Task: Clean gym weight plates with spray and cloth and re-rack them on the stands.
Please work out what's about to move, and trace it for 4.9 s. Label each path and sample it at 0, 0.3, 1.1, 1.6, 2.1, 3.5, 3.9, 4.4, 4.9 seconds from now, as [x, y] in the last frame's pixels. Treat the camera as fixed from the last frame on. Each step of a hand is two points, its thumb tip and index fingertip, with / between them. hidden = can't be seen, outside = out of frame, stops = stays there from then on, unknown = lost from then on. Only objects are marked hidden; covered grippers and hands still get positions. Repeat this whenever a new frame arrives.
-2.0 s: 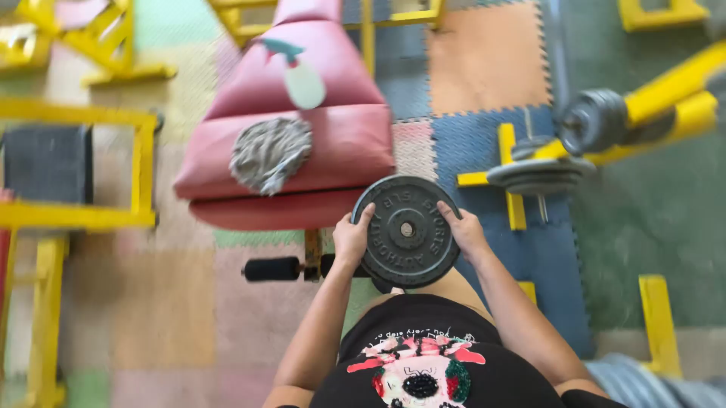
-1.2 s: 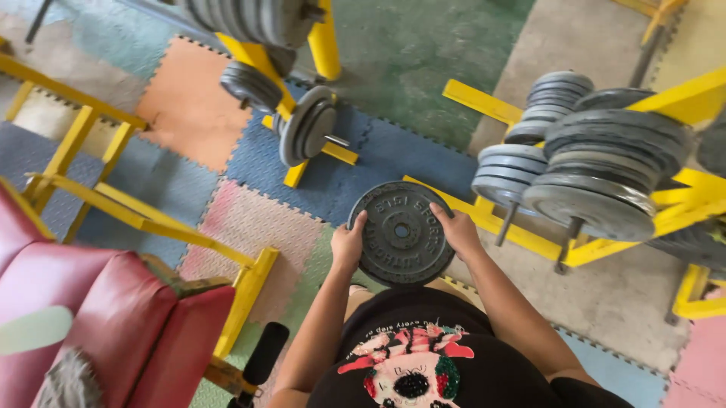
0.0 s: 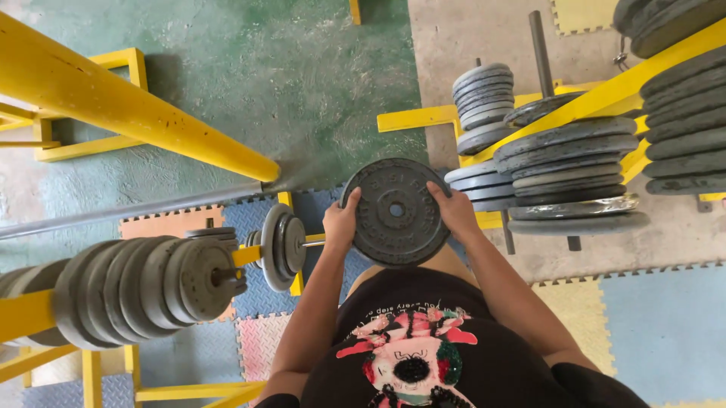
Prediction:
dark gray 15 lb weight plate: [396, 211] [372, 193] [387, 63] outside outside outside outside outside outside
left hand: [357, 191]/[354, 205] [329, 177]/[337, 190] [346, 52]/[354, 73] outside outside outside outside outside outside
right hand: [430, 185]/[435, 197] [401, 161]/[412, 178] [412, 22]/[419, 47] outside outside outside outside outside outside

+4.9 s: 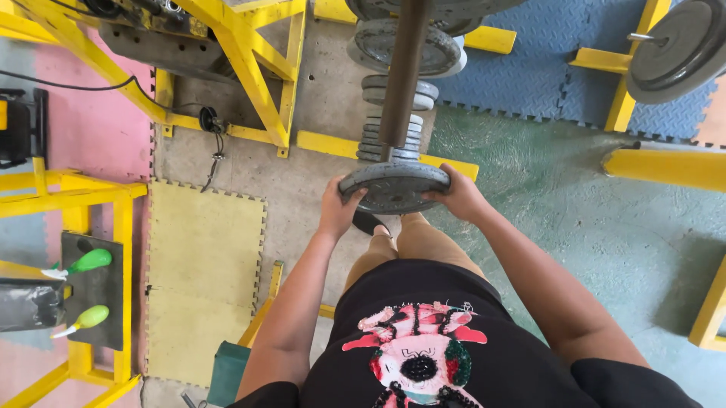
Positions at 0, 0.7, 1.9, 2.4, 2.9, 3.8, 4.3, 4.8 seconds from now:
dark gray 15 lb weight plate: [395, 187] [385, 173] [391, 136] [397, 139] [396, 142] [406, 75] [407, 65] [401, 86]
left hand: [365, 189]/[353, 181] [359, 176]/[346, 167] [360, 138]/[351, 119] [363, 145]/[363, 135] [358, 143]/[370, 137] [368, 68]/[379, 73] [372, 61]/[376, 71] [336, 68]/[338, 70]
right hand: [423, 197]/[437, 173] [412, 182]/[427, 164] [413, 152]/[430, 142] [421, 159]/[417, 157] [421, 155]/[418, 148] [429, 90]/[425, 85] [439, 87]/[428, 89] [467, 118]/[464, 104]

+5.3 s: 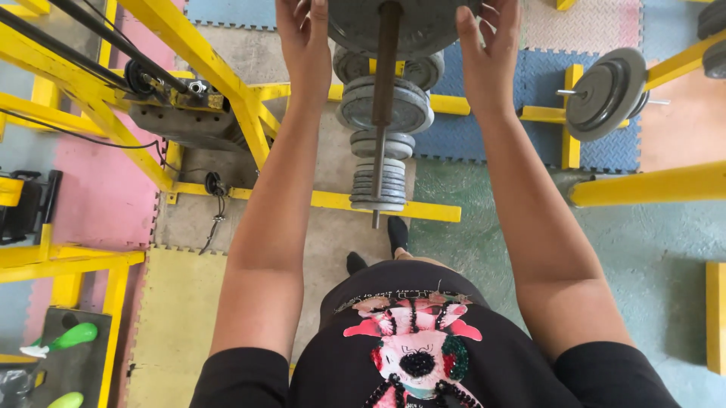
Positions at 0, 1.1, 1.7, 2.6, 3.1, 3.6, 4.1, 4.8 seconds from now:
chipped gray 15 lb weight plate: [391, 18] [384, 44] [386, 49] [389, 53] [392, 46] stops
left hand: [318, 8]/outside [324, 41]/[309, 22] [328, 47]/[311, 29] [329, 44]/[317, 21] [332, 46]/[313, 17] [332, 45]/[315, 26] stops
right hand: [468, 14]/outside [437, 35]/[471, 11] [428, 47]/[457, 27] [442, 36]/[448, 45] [437, 51]/[457, 22] [440, 51]/[468, 24] [442, 54]/[461, 36] [442, 46]/[462, 29]

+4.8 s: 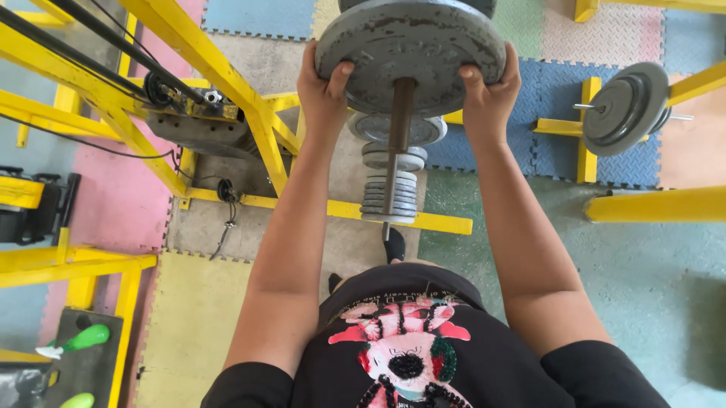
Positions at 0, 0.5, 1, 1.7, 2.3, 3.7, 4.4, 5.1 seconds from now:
chipped gray 15 lb weight plate: [408, 63] [404, 102] [401, 123] [403, 120] [376, 226] [548, 290] [605, 222] [596, 52]
left hand: [350, 62]/[330, 47] [341, 95]/[328, 80] [346, 122]/[327, 113] [345, 113]/[333, 105] [328, 211]/[322, 197] [541, 256]/[518, 259] [612, 181]/[582, 189] [586, 10]/[560, 30]
right hand: [463, 68]/[484, 49] [458, 115]/[477, 91] [457, 138]/[473, 111] [459, 137]/[475, 109] [423, 238]/[436, 221] [592, 293]/[572, 300] [648, 232]/[621, 241] [641, 45]/[621, 65]

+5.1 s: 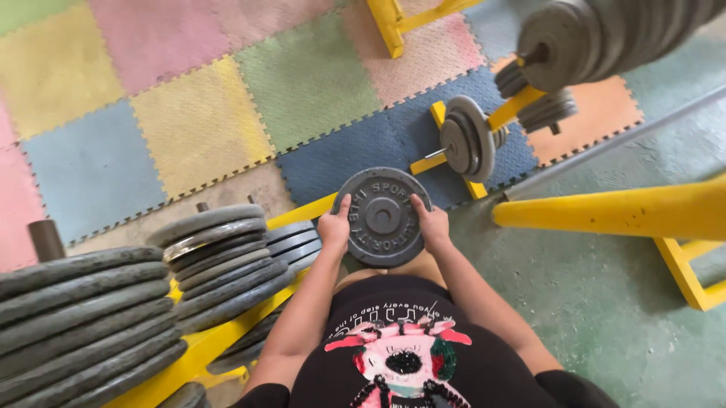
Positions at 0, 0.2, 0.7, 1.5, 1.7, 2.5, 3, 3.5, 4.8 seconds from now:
chipped gray 15 lb weight plate: [382, 216] [362, 192] [339, 95] outside outside outside outside outside outside
left hand: [348, 196]/[343, 206] [324, 178]/[324, 191] [300, 92]/[308, 114] outside outside outside outside outside outside
right hand: [414, 197]/[413, 207] [389, 167]/[393, 182] [352, 54]/[361, 73] outside outside outside outside outside outside

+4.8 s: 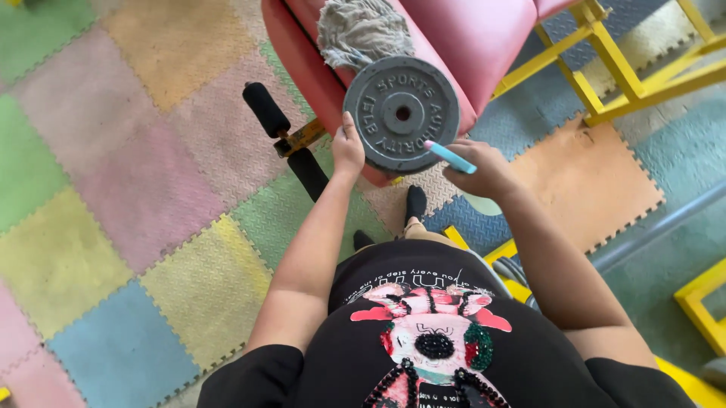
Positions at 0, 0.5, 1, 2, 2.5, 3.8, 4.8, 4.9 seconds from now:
white spray bottle with teal trigger: [473, 185] [476, 203] [499, 136] [480, 40] [471, 16] [471, 10] stops
gray cleaning cloth: [363, 32] [363, 32] [363, 32] [363, 32] [363, 32] outside [405, 134] [400, 132]
left hand: [347, 115]/[356, 129] [349, 115]/[357, 127] [346, 115]/[353, 131] [346, 116]/[346, 129] [348, 115]/[349, 131] [346, 118]/[343, 124] [326, 128]/[343, 121] [326, 130]/[359, 119]
right hand: [447, 171]/[439, 156] [444, 189]/[443, 173] [477, 119]/[472, 113] [458, 36]/[449, 29] [460, 5]/outside outside [399, 172]/[384, 160] [398, 174]/[380, 154]

